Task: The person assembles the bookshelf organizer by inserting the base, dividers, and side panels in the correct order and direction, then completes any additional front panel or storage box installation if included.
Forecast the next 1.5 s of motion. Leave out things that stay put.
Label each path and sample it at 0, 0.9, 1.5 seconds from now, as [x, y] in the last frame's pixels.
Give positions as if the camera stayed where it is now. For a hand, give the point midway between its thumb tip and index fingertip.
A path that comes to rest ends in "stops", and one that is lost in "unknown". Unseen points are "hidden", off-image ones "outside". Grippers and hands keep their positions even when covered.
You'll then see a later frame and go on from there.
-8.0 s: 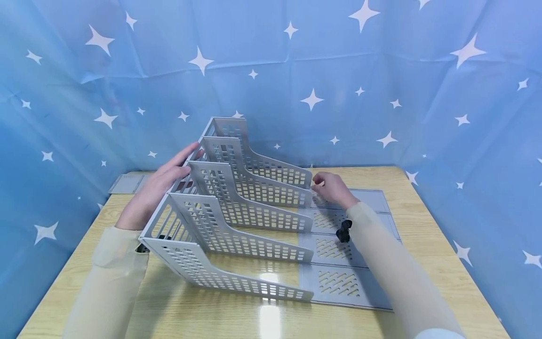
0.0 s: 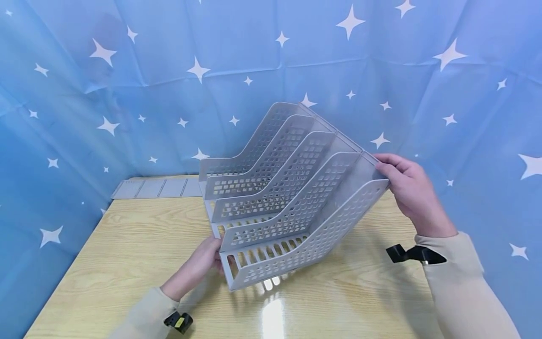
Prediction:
large gray back panel: [332, 184] [314, 166] [302, 159]
left hand: [236, 240] [235, 228] [231, 117]
right hand: [378, 161] [364, 146] [358, 132]

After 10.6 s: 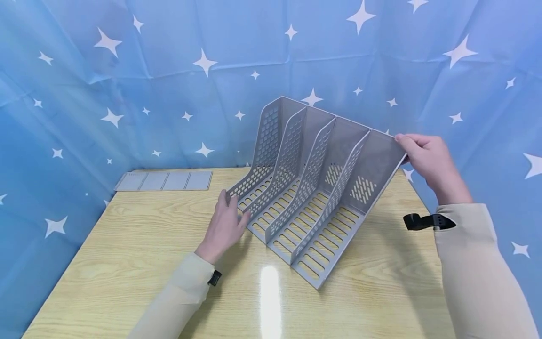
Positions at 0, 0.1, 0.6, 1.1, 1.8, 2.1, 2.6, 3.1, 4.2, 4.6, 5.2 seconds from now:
large gray back panel: [331, 155] [332, 156] [347, 160] [355, 170] stops
narrow gray front panel: [164, 181] [164, 181] [164, 181] [164, 181] [164, 181] [164, 181] [171, 182] [200, 197] [226, 211] [229, 211] [237, 210]
left hand: [249, 204] [250, 203] [255, 200] [260, 194] [257, 187] [223, 192] [218, 201] [225, 238] [229, 220] [224, 210] [232, 203]
right hand: [402, 140] [403, 141] [410, 151] [403, 167] [388, 159] [387, 162] [387, 161] [390, 162] [388, 163] [387, 162] [363, 135]

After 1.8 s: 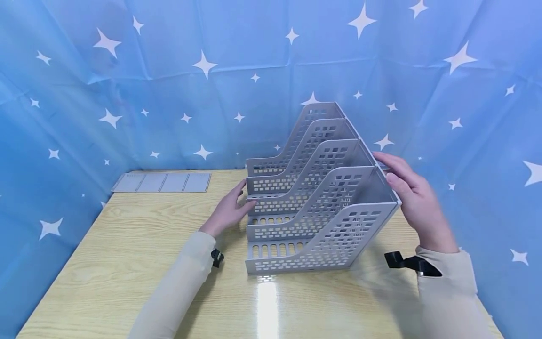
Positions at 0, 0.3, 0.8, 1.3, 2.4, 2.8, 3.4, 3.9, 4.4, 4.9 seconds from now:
narrow gray front panel: [162, 183] [162, 183] [170, 186] [199, 201] [225, 215] [228, 215] [237, 215] [243, 205] [247, 197] [248, 195]
left hand: [256, 190] [222, 194] [217, 203] [223, 241] [228, 223] [222, 213] [231, 206] [234, 194] [235, 187] [236, 186]
right hand: [388, 164] [387, 167] [387, 166] [390, 167] [388, 168] [387, 167] [363, 139] [352, 129] stops

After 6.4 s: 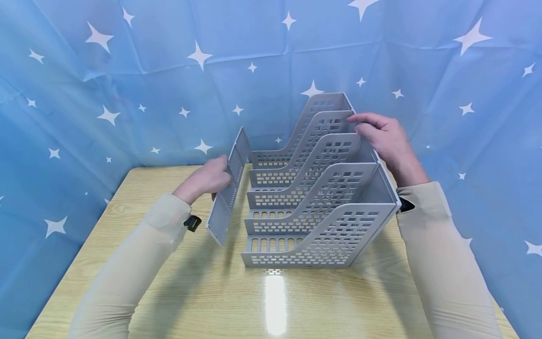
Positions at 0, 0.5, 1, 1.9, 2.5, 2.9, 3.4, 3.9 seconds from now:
narrow gray front panel: [231, 185] [231, 186] [233, 186] [233, 186] [238, 186] [242, 188] stops
left hand: [235, 172] [236, 173] [239, 173] [241, 174] [246, 174] [248, 180] [248, 176] [253, 177]

